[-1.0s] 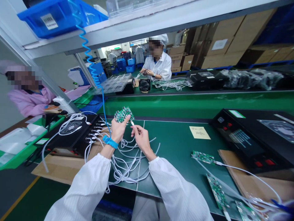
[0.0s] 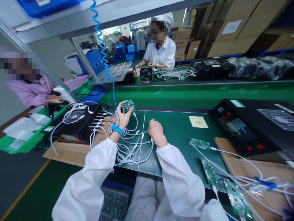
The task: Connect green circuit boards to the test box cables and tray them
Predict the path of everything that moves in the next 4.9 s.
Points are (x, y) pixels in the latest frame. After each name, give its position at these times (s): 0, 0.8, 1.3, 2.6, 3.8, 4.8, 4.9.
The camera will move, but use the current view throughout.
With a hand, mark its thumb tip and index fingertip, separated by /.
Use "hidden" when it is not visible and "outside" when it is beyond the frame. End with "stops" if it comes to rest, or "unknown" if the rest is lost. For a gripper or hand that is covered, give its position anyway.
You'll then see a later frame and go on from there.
green circuit board panel: (127, 106) (137, 113) (137, 113) (136, 114) (132, 131) (127, 116) (126, 114)
white test cable: hidden hidden hidden hidden (140, 140) (136, 126) (137, 126)
left hand: (133, 107)/(128, 102) (141, 112)/(139, 110) (142, 113)/(141, 111) (141, 115)/(140, 111) (131, 137)/(134, 132) (137, 121)/(133, 119) (133, 114)/(132, 113)
right hand: (153, 127)/(151, 124) (143, 112)/(141, 110) (144, 111)/(141, 111) (141, 110)/(140, 110) (141, 135)/(145, 142) (137, 119)/(138, 121) (137, 119)/(139, 121)

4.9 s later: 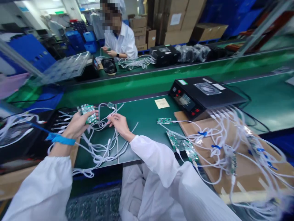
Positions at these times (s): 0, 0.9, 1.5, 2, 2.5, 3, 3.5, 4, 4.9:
green circuit board panel: (89, 114) (94, 111) (93, 111) (90, 111) (91, 111) (91, 113) (100, 113) (101, 116) (103, 117)
white test cable: (107, 123) (102, 126) (102, 125) (102, 125) (101, 126) (103, 126) (110, 122) hidden hidden
left hand: (98, 111)/(96, 110) (99, 107)/(99, 107) (100, 106)/(98, 107) (98, 109)/(93, 108) (98, 110)/(91, 109) (99, 111)/(93, 111) (106, 113)/(100, 113) (107, 115)/(103, 113) (109, 117)/(108, 114)
right hand: (106, 116)/(109, 117) (99, 122)/(100, 123) (100, 121)/(101, 122) (100, 121)/(101, 121) (99, 123)/(101, 123) (101, 122)/(102, 123) (110, 111)/(106, 110) (109, 114)/(105, 112) (110, 113)/(108, 112)

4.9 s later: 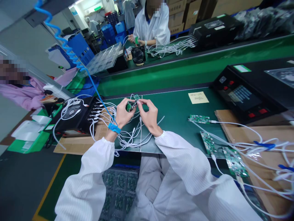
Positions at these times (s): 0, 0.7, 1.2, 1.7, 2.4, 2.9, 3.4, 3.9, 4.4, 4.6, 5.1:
green circuit board panel: (131, 106) (129, 103) (139, 118) (132, 116) (125, 119) (126, 121) (133, 125) (132, 125) (124, 121) (124, 121) (122, 115)
white test cable: hidden hidden hidden hidden hidden hidden (134, 133) (133, 135) (132, 136) (135, 123) (134, 118)
left hand: (137, 106)/(136, 104) (135, 107)/(133, 102) (141, 130)/(137, 122) (137, 124)/(133, 119) (134, 127)/(130, 122) (131, 128)/(129, 124) (135, 135)/(133, 129) (135, 134)/(134, 129) (132, 130)/(129, 125) (131, 132)/(129, 126) (125, 113)/(124, 112)
right hand: (139, 102)/(136, 101) (141, 101)/(141, 101) (141, 104)/(144, 100) (141, 105)/(142, 111) (140, 132)/(138, 126) (138, 129)/(137, 127) (144, 125)/(142, 124) (135, 148)/(129, 147) (132, 137)/(133, 133) (130, 123)/(131, 123) (131, 119)/(133, 117)

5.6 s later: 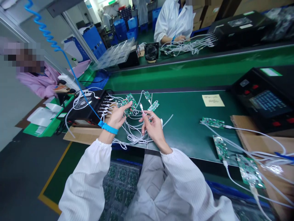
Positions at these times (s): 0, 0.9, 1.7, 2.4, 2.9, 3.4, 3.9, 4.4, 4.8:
green circuit board panel: (128, 104) (127, 101) (133, 104) (138, 102) (141, 114) (133, 110) stops
small green circuit board: hidden hidden hidden hidden (148, 100) (150, 104) (148, 107) stops
left hand: (134, 102)/(131, 101) (136, 100)/(128, 97) (142, 107)/(134, 104) (146, 106)/(139, 102) (148, 120)/(141, 116) (143, 109)/(139, 109) (140, 110)/(139, 107) stops
right hand: (142, 113)/(141, 113) (139, 114)/(138, 116) (141, 116)/(139, 119) (144, 109)/(145, 104) (147, 102)/(148, 101) (146, 107)/(148, 106) stops

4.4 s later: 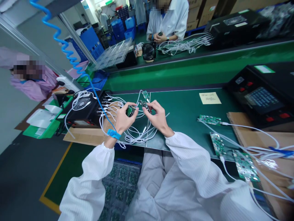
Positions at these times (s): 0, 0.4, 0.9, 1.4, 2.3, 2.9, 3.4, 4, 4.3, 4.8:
green circuit board panel: (130, 110) (130, 111) (129, 111) (129, 109) (130, 114) (131, 114) (132, 114) (134, 112) (129, 107) (143, 130)
small green circuit board: (146, 106) (146, 106) (145, 108) (145, 110) (145, 110) (146, 110) (146, 109) (148, 108) (153, 102) (155, 106)
left hand: (137, 108)/(137, 106) (138, 109)/(137, 107) (137, 107)/(136, 108) (139, 105)/(136, 107) (138, 105)/(136, 110) (141, 105)/(138, 109) (142, 105)/(141, 109) (144, 102)/(142, 108) (142, 107)/(137, 108) (148, 138)/(145, 127)
right hand: (144, 108)/(143, 106) (144, 107)/(144, 106) (143, 110)/(141, 108) (143, 111)/(140, 109) (144, 111)/(140, 108) (145, 111)/(142, 108) (145, 110)/(142, 107) (146, 110)/(143, 107) (152, 104)/(154, 95) (156, 108)/(158, 101)

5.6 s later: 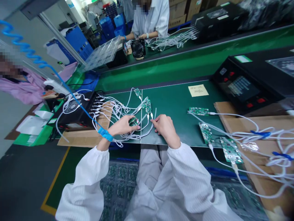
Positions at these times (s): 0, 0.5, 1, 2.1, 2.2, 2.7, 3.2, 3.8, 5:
green circuit board panel: (134, 122) (129, 129) (140, 127) (139, 112) (139, 109) (144, 100) (139, 116) (138, 119) (138, 119)
white test cable: (153, 122) (155, 118) (152, 110) (158, 113) (156, 111) (155, 113) (155, 116) stops
left hand: (141, 129)/(138, 124) (137, 139)/(135, 134) (150, 135)/(150, 127) (143, 109)/(140, 104) (142, 106)/(141, 102) (147, 98)/(144, 93) (141, 118)/(141, 113) (184, 123)/(185, 128) (203, 97)/(198, 109)
right hand: (151, 120)/(153, 123) (154, 116)/(155, 113) (153, 102)/(153, 103) (157, 111)/(159, 108) (157, 111)/(157, 109) (155, 111)/(156, 111) (159, 112)/(161, 107) (191, 114)/(192, 112) (195, 108)/(198, 112)

